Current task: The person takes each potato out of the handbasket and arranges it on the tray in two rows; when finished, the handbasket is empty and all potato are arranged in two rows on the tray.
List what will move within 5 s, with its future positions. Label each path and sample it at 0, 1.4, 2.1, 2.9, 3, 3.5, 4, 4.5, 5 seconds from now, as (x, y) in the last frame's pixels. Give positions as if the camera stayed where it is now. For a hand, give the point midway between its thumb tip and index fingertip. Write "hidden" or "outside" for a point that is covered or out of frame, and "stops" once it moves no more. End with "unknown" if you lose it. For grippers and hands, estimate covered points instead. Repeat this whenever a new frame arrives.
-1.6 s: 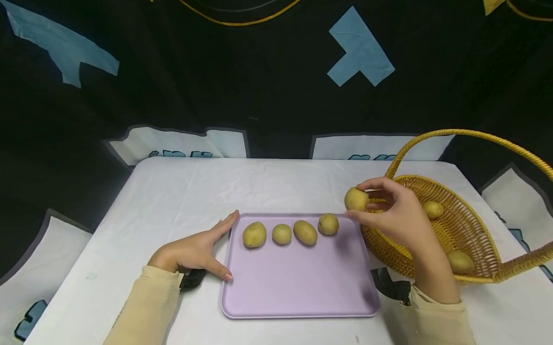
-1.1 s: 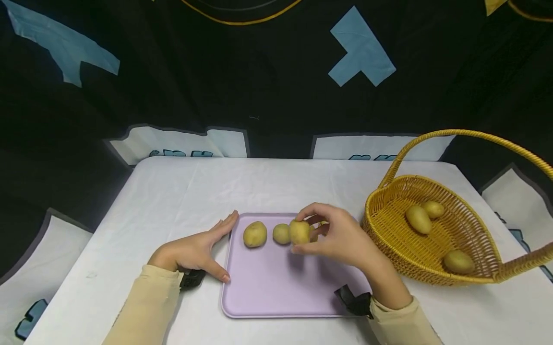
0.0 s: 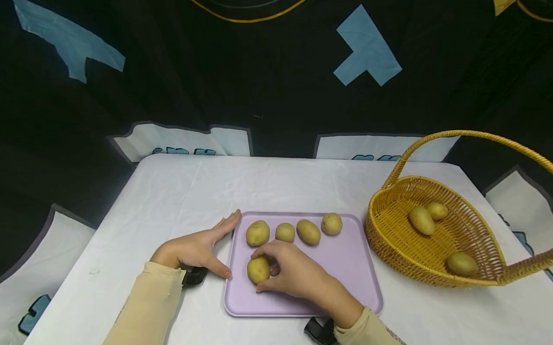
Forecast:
long yellow potato: (422, 220) (422, 220) (422, 220) (422, 220) (422, 220) (422, 220) (418, 221) (414, 224) (418, 210)
right hand: (249, 274) (313, 222) (352, 206) (376, 208) (381, 210) (398, 217) (405, 222) (400, 225) (401, 210)

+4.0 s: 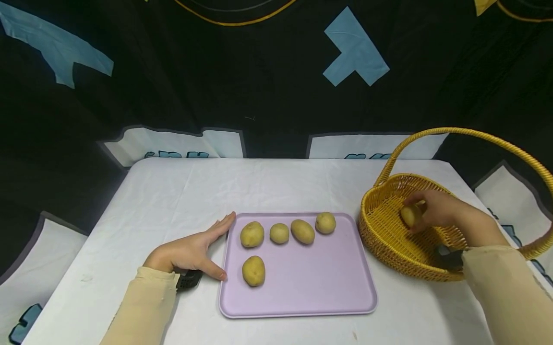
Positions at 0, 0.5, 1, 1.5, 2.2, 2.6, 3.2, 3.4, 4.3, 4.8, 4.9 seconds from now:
long yellow potato: (409, 218) (405, 220) (408, 206) (401, 196) (372, 202) (358, 207) (321, 230) (308, 241) (286, 264) stops
right hand: (397, 219) (392, 222) (392, 208) (386, 196) (358, 201) (344, 208) (307, 232) (295, 242) (274, 266) stops

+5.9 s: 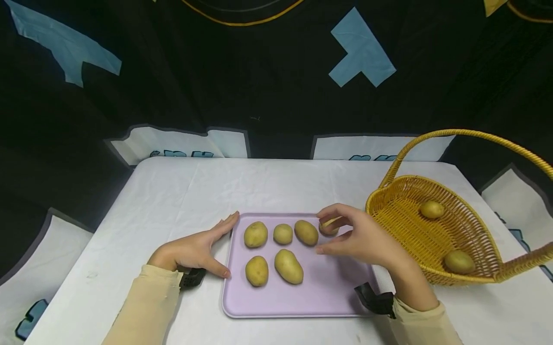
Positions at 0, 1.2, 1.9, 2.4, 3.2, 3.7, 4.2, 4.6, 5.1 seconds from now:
round golden potato: (432, 209) (432, 209) (432, 209) (432, 209) (432, 209) (429, 211) (430, 215) (423, 216) (417, 200)
right hand: (309, 235) (343, 219) (367, 211) (389, 208) (413, 210) (416, 212) (419, 215) (411, 218) (400, 199)

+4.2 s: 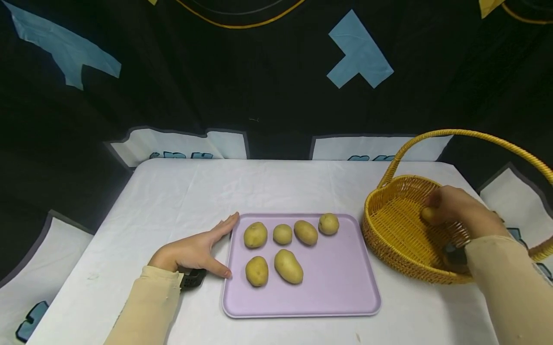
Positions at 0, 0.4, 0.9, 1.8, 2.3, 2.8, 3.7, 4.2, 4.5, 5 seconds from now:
round golden potato: (428, 215) (421, 215) (415, 199) (364, 214) (334, 240) (318, 258) (319, 263) stops
right hand: (417, 214) (409, 217) (399, 199) (350, 214) (320, 244) (307, 263) (306, 264) (310, 262) (316, 257) (331, 248)

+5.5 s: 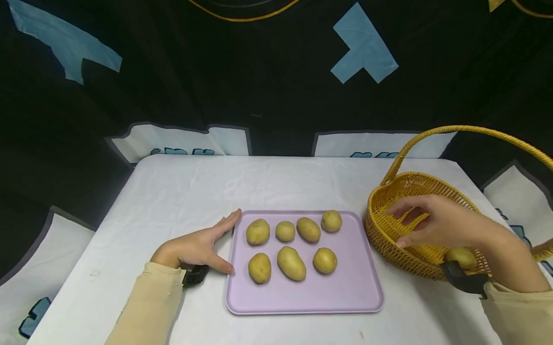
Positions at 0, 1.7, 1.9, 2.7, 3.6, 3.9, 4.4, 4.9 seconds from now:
greenish yellow potato: (461, 258) hidden hidden (404, 216) (354, 238) (349, 248) (343, 248) (343, 248)

